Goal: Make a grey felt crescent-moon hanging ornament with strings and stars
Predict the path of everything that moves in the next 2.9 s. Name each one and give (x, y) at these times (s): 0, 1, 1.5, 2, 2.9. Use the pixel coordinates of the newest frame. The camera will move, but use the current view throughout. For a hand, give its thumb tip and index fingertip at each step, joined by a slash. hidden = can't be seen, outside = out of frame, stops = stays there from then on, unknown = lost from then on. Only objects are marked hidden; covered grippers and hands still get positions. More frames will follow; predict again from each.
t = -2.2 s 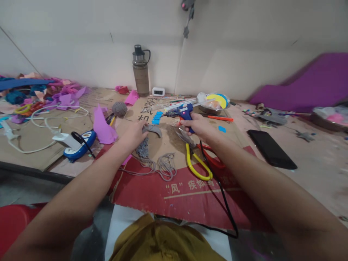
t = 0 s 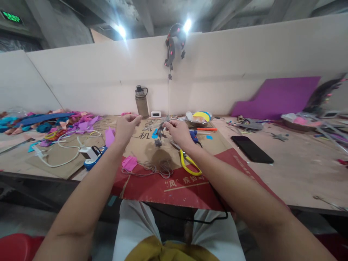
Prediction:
grey felt crescent ornament with strings and stars: (161, 128) (155, 108) (156, 106) (150, 115) (153, 113)
right hand: (165, 123)/(164, 129) (174, 114)/(175, 116) (177, 120)/(178, 122) (176, 121)/(176, 127) (171, 126)/(167, 126)

